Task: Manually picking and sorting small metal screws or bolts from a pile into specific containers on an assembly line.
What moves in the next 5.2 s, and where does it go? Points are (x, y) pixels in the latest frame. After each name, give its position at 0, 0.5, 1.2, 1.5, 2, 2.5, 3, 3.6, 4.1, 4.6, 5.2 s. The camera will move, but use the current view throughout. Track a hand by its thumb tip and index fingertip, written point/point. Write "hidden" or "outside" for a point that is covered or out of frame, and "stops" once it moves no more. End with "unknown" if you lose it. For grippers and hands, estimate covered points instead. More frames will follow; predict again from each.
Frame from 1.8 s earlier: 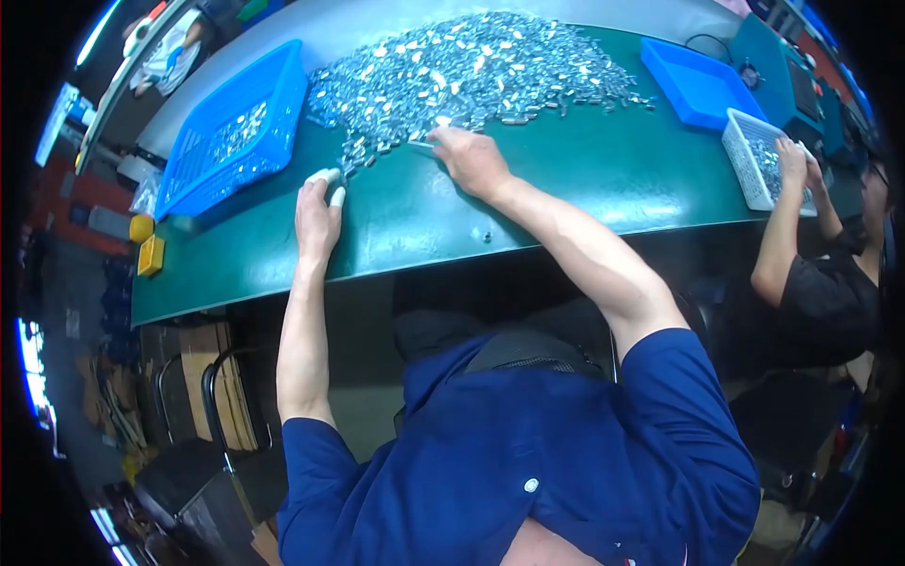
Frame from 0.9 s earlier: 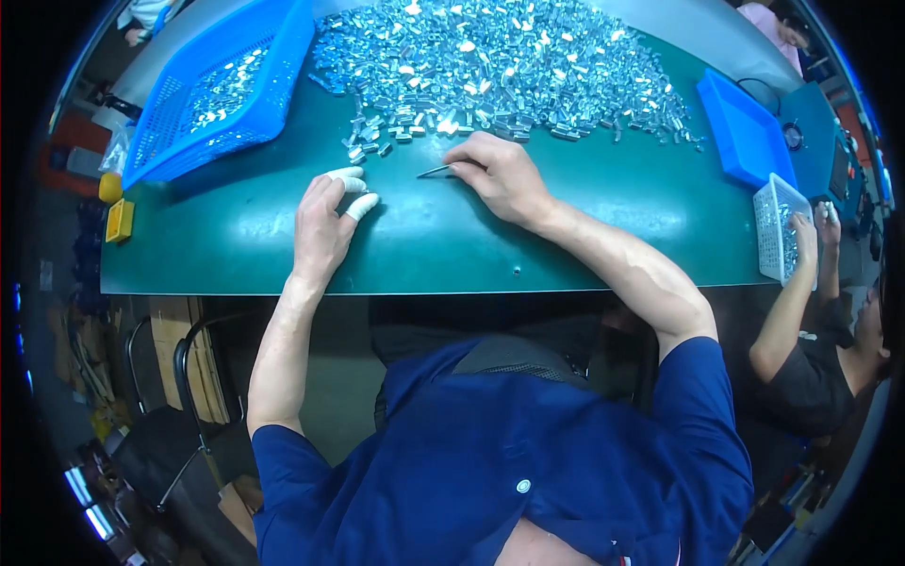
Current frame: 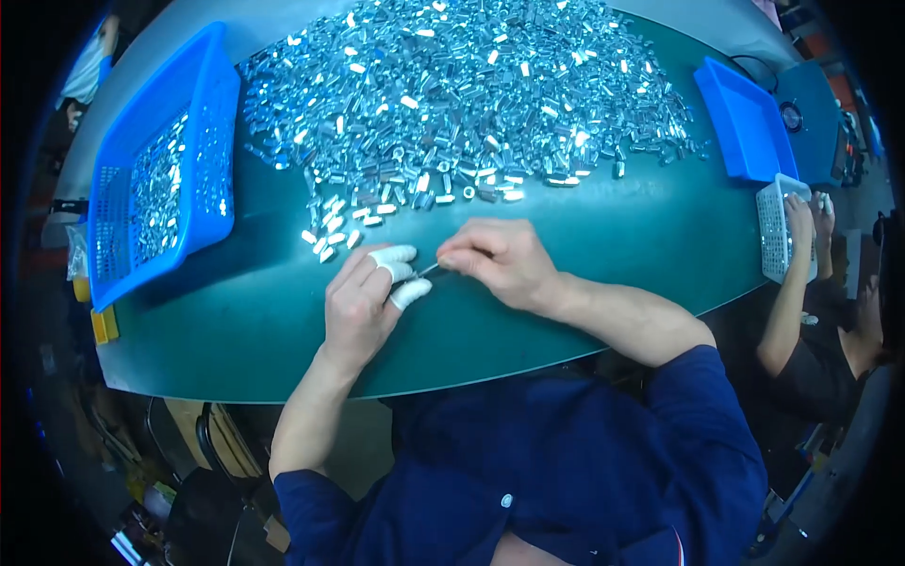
thin metal gauge rod: (431, 267) (442, 260) (452, 277) (443, 246) (446, 251) (446, 266) (459, 279) (456, 282) (452, 247) (450, 254) (461, 261)
small silver metal sleeve: (412, 277) (424, 265) (425, 279) (140, 232) hidden hidden hidden hidden hidden hidden hidden
small silver metal sleeve: hidden hidden hidden hidden (329, 259) (410, 277) (447, 285) (433, 289) hidden hidden hidden
small silver metal sleeve: hidden hidden hidden hidden hidden hidden hidden hidden hidden (413, 259) (454, 268)
left hand: (423, 285)/(405, 273) (435, 276)/(430, 258) (427, 284)/(426, 274) (167, 240)/(153, 230) (329, 267)/(322, 258) (415, 285)/(405, 273) (447, 290)/(443, 278) (430, 297)/(423, 289) (286, 238)/(273, 218) (414, 269)/(412, 252) (455, 277)/(452, 264)
right hand: (446, 257)/(443, 255) (457, 246)/(457, 259) (466, 275)/(460, 270) (474, 238)/(468, 241) (476, 249)/(470, 248) (473, 260)/(469, 256) (471, 271)/(484, 268) (475, 282)/(473, 274) (480, 242)/(473, 242) (478, 247)/(473, 243) (469, 261)/(479, 262)

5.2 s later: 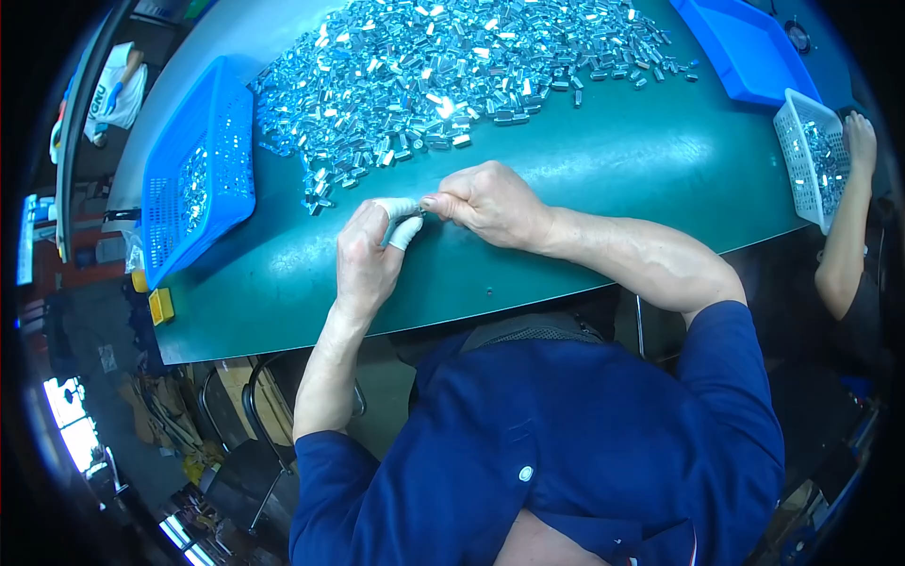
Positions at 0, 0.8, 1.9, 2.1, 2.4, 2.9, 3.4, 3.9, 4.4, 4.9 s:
thin metal gauge rod: (424, 208) (411, 195) (417, 205) (428, 208) (417, 207) (412, 209) (417, 174) (421, 190) (419, 206) (418, 194)
small silver metal sleeve: hidden (329, 209) (402, 213) (419, 212) (400, 215) (322, 181) hidden hidden hidden hidden
small silver metal sleeve: hidden hidden hidden hidden hidden hidden (397, 170) (409, 194) (406, 213) (269, 206)
left hand: (419, 222)/(412, 209) (337, 221)/(330, 201) (409, 221)/(401, 211) (424, 221)/(415, 210) (398, 222)/(390, 211) (335, 174)/(326, 152) (406, 180)/(399, 160) (417, 204)/(406, 189) (411, 220)/(400, 208) (275, 209)/(262, 198)
right hand: (428, 206)/(447, 209) (428, 185)/(442, 203) (428, 197)/(437, 202) (425, 199)/(442, 214) (425, 194)/(437, 206) (430, 195)/(440, 200) (438, 169)/(445, 179) (430, 185)/(441, 191) (428, 192)/(437, 198) (437, 177)/(446, 186)

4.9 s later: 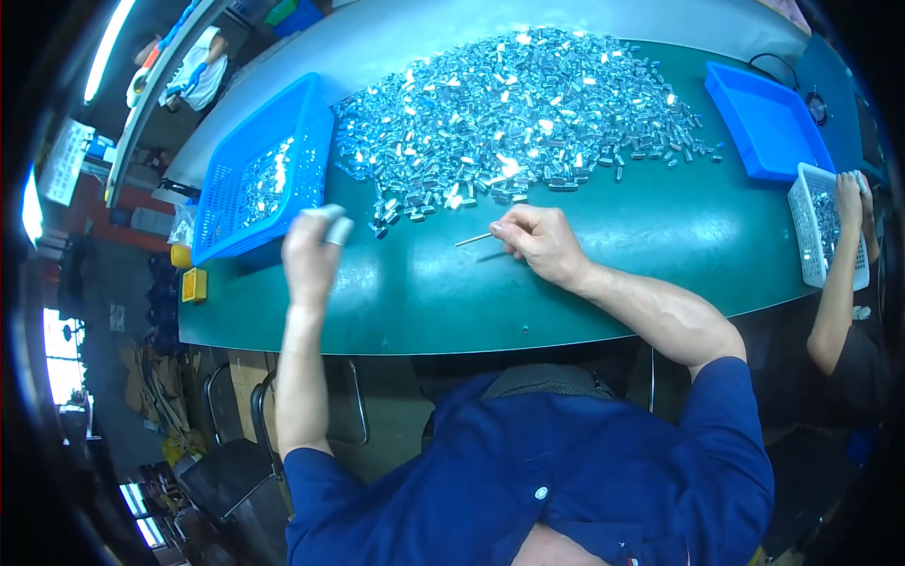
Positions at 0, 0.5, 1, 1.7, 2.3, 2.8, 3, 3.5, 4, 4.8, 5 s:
thin metal gauge rod: (475, 238) (474, 239) (465, 254) (480, 258) (470, 231) (471, 239) (462, 244) (477, 250) (474, 229) (468, 245) (471, 242)
small silver metal sleeve: hidden (377, 253) (438, 262) (471, 261) hidden hidden hidden hidden hidden hidden hidden
small silver metal sleeve: hidden (394, 233) (394, 233) (394, 233) (394, 233) (397, 236) (436, 252) (475, 252) (376, 226) hidden hidden
small silver metal sleeve: hidden hidden (400, 233) (400, 233) (400, 233) (400, 233) (400, 233) (400, 233) (400, 233) (458, 251) (471, 248)
left hand: (345, 223)/(335, 210) (383, 261)/(383, 249) (440, 272)/(436, 259) (472, 270)/(469, 256) (299, 213)/(293, 204) (390, 250)/(385, 240) (434, 260)/(430, 247) (468, 264)/(469, 251) (374, 231)/(370, 221) (440, 258)/(433, 248) (451, 255)/(446, 244)
right hand: (494, 226)/(500, 236) (492, 227)/(498, 237) (485, 240)/(489, 244) (482, 252)/(497, 262) (494, 227)/(492, 232) (492, 235)/(490, 239) (486, 238)/(486, 240) (483, 252)/(499, 259) (497, 225)/(496, 230) (490, 235)/(492, 241) (490, 234)/(491, 236)

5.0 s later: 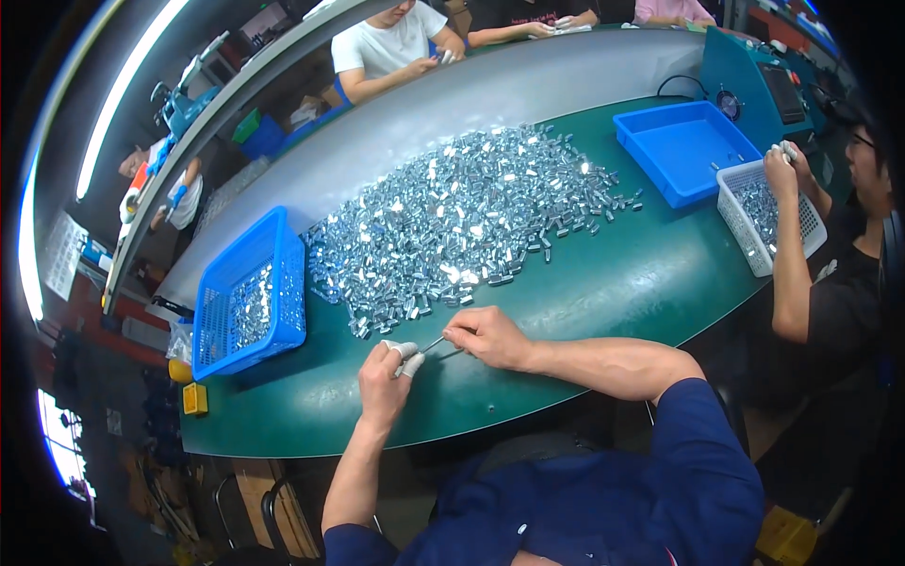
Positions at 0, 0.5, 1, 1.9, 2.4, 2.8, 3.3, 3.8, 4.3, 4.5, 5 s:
small silver metal sleeve: (417, 352) (437, 350) (430, 349) (431, 346) hidden hidden hidden hidden hidden hidden hidden
small silver metal sleeve: hidden hidden hidden hidden hidden (366, 343) (352, 344) (391, 335) (402, 336) (406, 340) (417, 340)
left hand: (419, 358)/(412, 349) (432, 354)/(426, 346) (426, 354)/(421, 346) (435, 355)/(428, 349) (292, 321)/(282, 309) (368, 348)/(364, 340) (355, 347)/(353, 337) (395, 334)/(395, 321) (408, 339)/(404, 331) (411, 343)/(407, 335) (422, 343)/(425, 338)

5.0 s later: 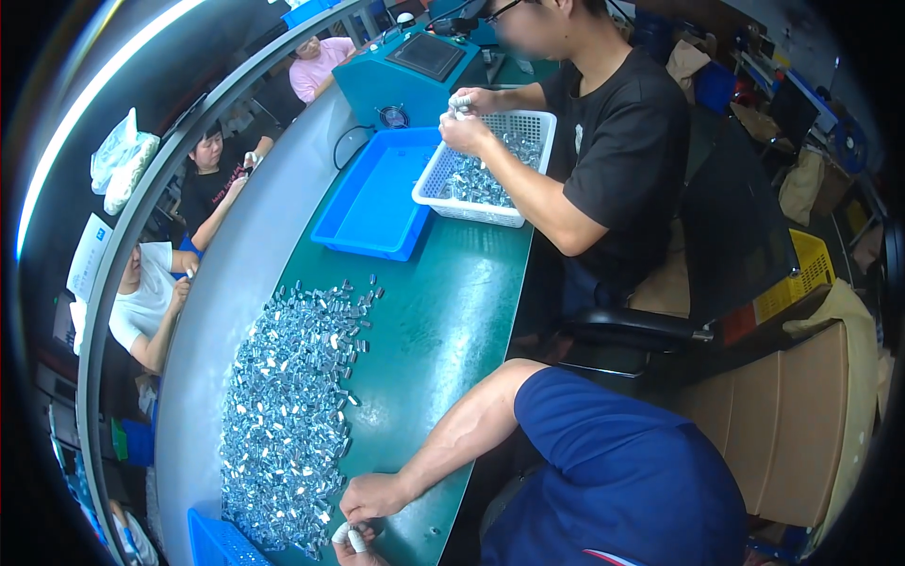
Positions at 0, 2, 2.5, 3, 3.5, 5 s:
left hand: (353, 528)/(353, 523) (352, 529)/(356, 522) (351, 529)/(355, 522) (353, 530)/(357, 524) (360, 527)/(358, 521) (334, 548)/(325, 550)
right hand: (354, 522)/(361, 519) (348, 521)/(358, 513) (350, 522)/(360, 515) (352, 524)/(362, 516) (353, 519)/(366, 511) (350, 480)/(373, 482)

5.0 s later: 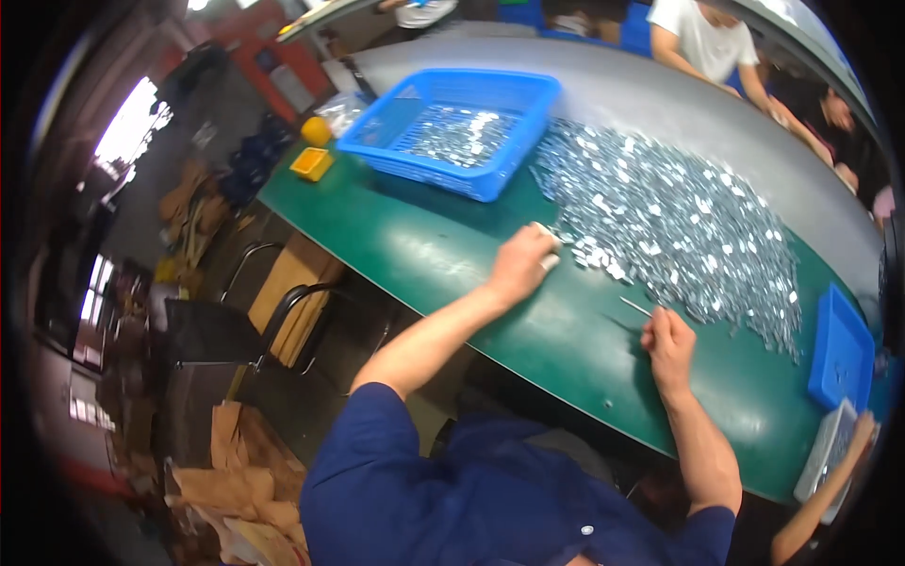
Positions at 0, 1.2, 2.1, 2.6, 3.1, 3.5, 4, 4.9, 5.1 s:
thin metal gauge rod: hidden (636, 318) (607, 331) (622, 308) (617, 312) (617, 306) (617, 307) (618, 321) (619, 321)
small silver metal sleeve: (557, 248) (614, 317) (594, 330) (551, 245) hidden hidden hidden hidden hidden
small silver metal sleeve: hidden hidden hidden hidden (536, 229) (588, 294) (600, 301) (607, 318) (612, 319)
left hand: (553, 258)/(553, 248) (616, 326)/(612, 315) (595, 338)/(598, 325) (558, 250)/(559, 240) (537, 237)/(534, 225) (578, 297)/(583, 286) (594, 308)/(599, 298) (603, 322)/(604, 313) (608, 323)/(610, 315)
right hand: (657, 308)/(647, 330) (654, 316)/(650, 325) (612, 331)/(612, 342) (642, 316)/(635, 322) (638, 316)/(631, 322) (638, 312)/(631, 317) (637, 313)/(632, 318) (630, 316)/(624, 332) (628, 315)/(622, 336)

